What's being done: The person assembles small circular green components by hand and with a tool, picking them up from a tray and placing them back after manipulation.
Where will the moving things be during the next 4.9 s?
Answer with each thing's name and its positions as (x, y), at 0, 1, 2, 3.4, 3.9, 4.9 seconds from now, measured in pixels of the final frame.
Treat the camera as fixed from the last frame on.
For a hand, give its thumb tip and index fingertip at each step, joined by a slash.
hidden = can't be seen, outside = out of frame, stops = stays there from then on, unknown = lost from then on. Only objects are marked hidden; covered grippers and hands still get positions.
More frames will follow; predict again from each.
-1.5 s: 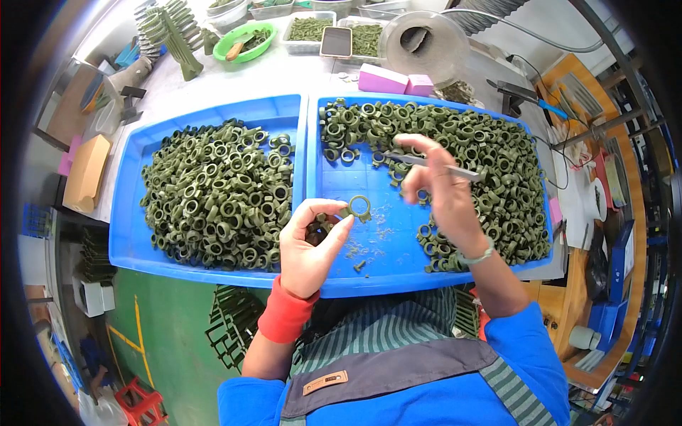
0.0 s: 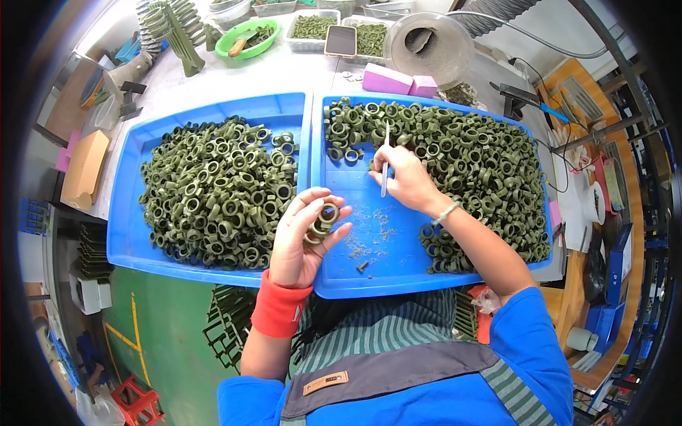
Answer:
metal trimming knife: (385, 162) (411, 187) (418, 208) (413, 218) (393, 211) (425, 175)
bunch of green plastic rings: (317, 230) (329, 225) (338, 232) (322, 230) (323, 224) hidden
green plastic ring: (376, 165) (367, 210) (372, 210) (351, 216) (352, 208) hidden
left hand: (319, 204)/(323, 190) (351, 217)/(348, 198) (356, 215)/(359, 207) (340, 214)/(346, 204) (339, 213)/(343, 195) (174, 174)/(160, 158)
right hand: (375, 172)/(378, 165) (385, 201)/(399, 199) (388, 210)/(397, 202) (390, 218)/(384, 219) (371, 219)/(368, 206) (422, 184)/(420, 184)

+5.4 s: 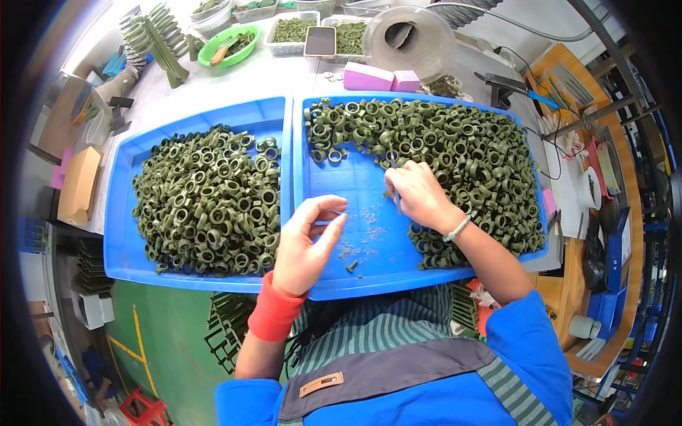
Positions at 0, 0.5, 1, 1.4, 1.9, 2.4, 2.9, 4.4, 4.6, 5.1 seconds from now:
metal trimming knife: (395, 179) (389, 195) (402, 167) (382, 169) (384, 189) (395, 157) (385, 171) (420, 188) (414, 187) (409, 191)
green plastic ring: (390, 194) (355, 213) (349, 211) (324, 213) (330, 236) hidden hidden hidden hidden hidden
green plastic ring: hidden (371, 174) (371, 174) (371, 174) (348, 208) (342, 210) (314, 226) stops
green plastic ring: hidden hidden hidden hidden hidden hidden (375, 176) (356, 222) stops
left hand: (342, 224)/(342, 204) (339, 223)/(342, 207) (338, 228)/(334, 214) (308, 213)/(317, 195) (330, 209)/(343, 200) (328, 212)/(333, 197) (306, 209)/(317, 200) (341, 217)/(345, 206) (343, 219)/(348, 208) (344, 222)/(348, 210)
right hand: (400, 190)/(395, 186) (365, 225)/(373, 205) (396, 181)/(394, 174) (384, 179)/(382, 174) (372, 217)/(373, 208) (396, 167)/(391, 161) (380, 184)/(384, 172) (399, 191)/(389, 200) (396, 193)/(385, 200) (388, 202)/(381, 201)

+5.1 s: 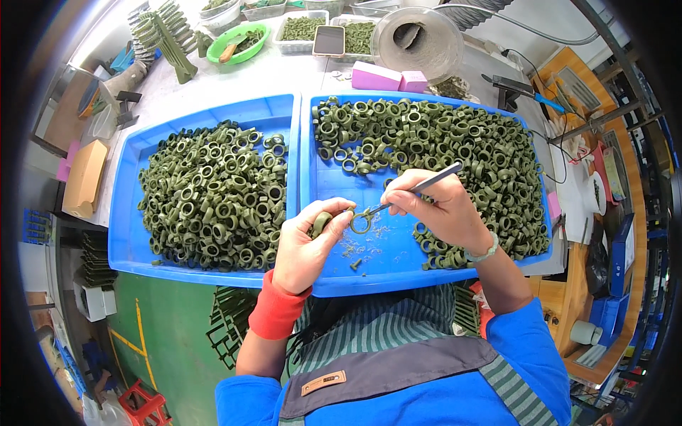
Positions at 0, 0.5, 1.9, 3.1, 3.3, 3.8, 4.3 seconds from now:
metal trimming knife: (413, 190) (438, 211) (387, 179) (417, 198) (413, 208) (393, 188) (386, 162)
green plastic ring: (360, 223) (356, 208) (337, 230) hidden hidden hidden hidden
green plastic ring: hidden hidden (356, 192) (355, 220) (352, 212) (354, 206) (314, 197)
left hand: (347, 219)/(352, 208) (342, 212)/(342, 197) (332, 204)/(345, 196) (341, 215)/(344, 220) (336, 209)/(339, 212) (343, 223)/(340, 208) (310, 209)/(306, 189)
right hand: (392, 201)/(385, 199) (408, 201)/(392, 196) (365, 198)/(367, 187) (395, 204)/(391, 208) (396, 210)/(385, 206) (371, 215)/(368, 195) (375, 176)/(375, 167)

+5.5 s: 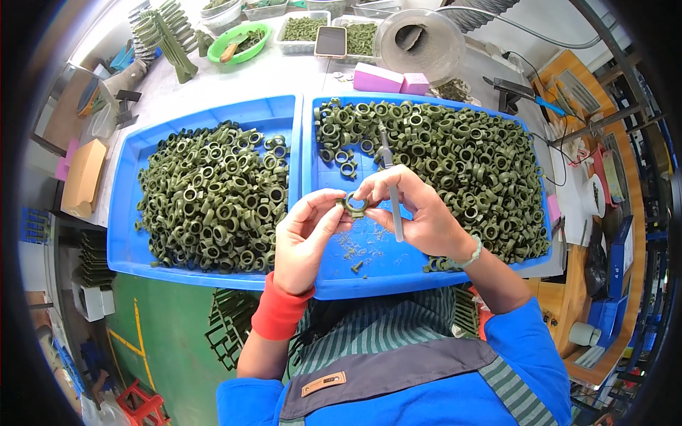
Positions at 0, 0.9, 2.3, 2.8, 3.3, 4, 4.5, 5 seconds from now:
metal trimming knife: (392, 184) (368, 183) (362, 161) (378, 192) (405, 175) (390, 234) (425, 208) (382, 178)
green plastic ring: (355, 204) (309, 214) (308, 231) hidden hidden hidden hidden hidden
green plastic ring: (347, 169) (341, 199) hidden hidden hidden hidden hidden hidden
green plastic ring: (342, 157) (342, 157) (335, 176) (341, 207) (336, 200) (333, 204) (318, 203) hidden
left hand: (334, 209)/(342, 193) (322, 206)/(323, 188) (307, 204)/(313, 196) (322, 204)/(338, 197) (328, 210)/(328, 190) (325, 208)/(323, 195) (300, 203)/(309, 189) (323, 208)/(329, 201)
right hand: (369, 217)/(377, 200) (357, 207)/(359, 191) (350, 183)/(356, 171) (363, 214)/(363, 210) (384, 183)/(380, 178) (365, 231)/(369, 224) (379, 198)/(375, 183) (371, 205)/(373, 185)

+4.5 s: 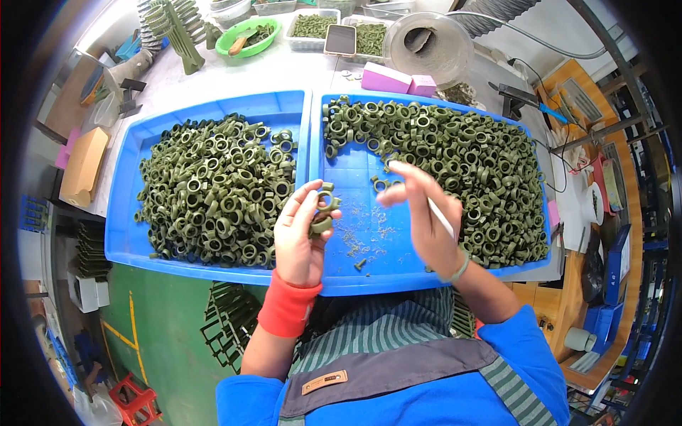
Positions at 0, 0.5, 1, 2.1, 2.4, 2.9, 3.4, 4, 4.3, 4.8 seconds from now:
metal trimming knife: (433, 207) (388, 176) (391, 197) (438, 209) (392, 200) (406, 187) (401, 190) (393, 186) (400, 194) (424, 192)
green plastic ring: (380, 185) (370, 190) (361, 209) (351, 207) (360, 202) (359, 204) (348, 203) hidden hidden hidden
green plastic ring: (398, 187) (398, 187) (398, 187) (398, 187) (398, 187) (398, 187) (394, 191) (369, 195) (366, 210) (365, 209)
left hand: (307, 197)/(315, 184) (331, 203)/(336, 196) (346, 206)/(347, 197) (339, 205)/(337, 199) (343, 206)/(341, 191) (341, 212)/(344, 200) (321, 201)/(323, 193) (341, 206)/(343, 183) (351, 211)/(355, 198) (343, 211)/(353, 205)
right hand: (388, 195)/(384, 180) (377, 203)/(379, 183) (375, 212)/(368, 196) (392, 212)/(386, 193) (370, 213)/(367, 195) (401, 198)/(401, 184) (396, 204)/(397, 189) (376, 215)/(382, 192) (375, 219)/(379, 199) (396, 190)/(384, 169)

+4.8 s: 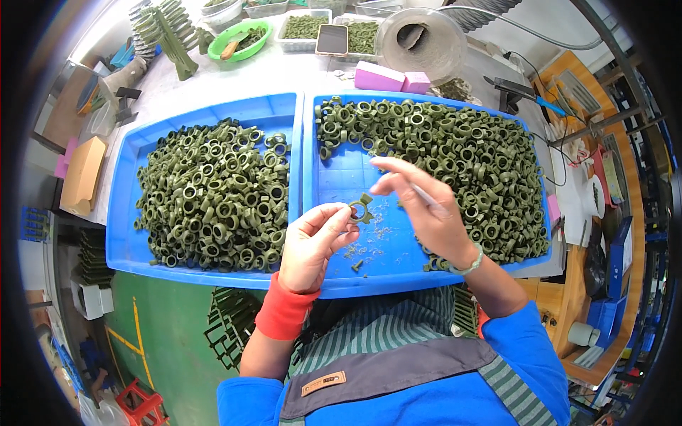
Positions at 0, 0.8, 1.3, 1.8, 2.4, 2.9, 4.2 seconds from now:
metal trimming knife: (419, 192) (407, 222) (399, 185) (411, 186) (405, 201) (408, 193) (390, 153)
green plastic ring: (358, 211) (344, 202) (351, 215) (343, 208) (329, 232) (330, 236) (318, 232)
green plastic ring: hidden hidden hidden hidden (393, 229) (371, 215) (330, 208)
left hand: (339, 213)/(348, 206) (330, 206)/(336, 189) (361, 229)/(335, 187) (352, 224)/(340, 188) (354, 223)/(355, 208) (358, 222)/(362, 212) (312, 200)/(328, 190)
right hand: (390, 190)/(378, 170) (390, 221)/(384, 218) (371, 206)/(368, 191) (408, 209)/(407, 197) (398, 234)/(401, 215) (380, 229)/(389, 210) (379, 176)/(385, 164)

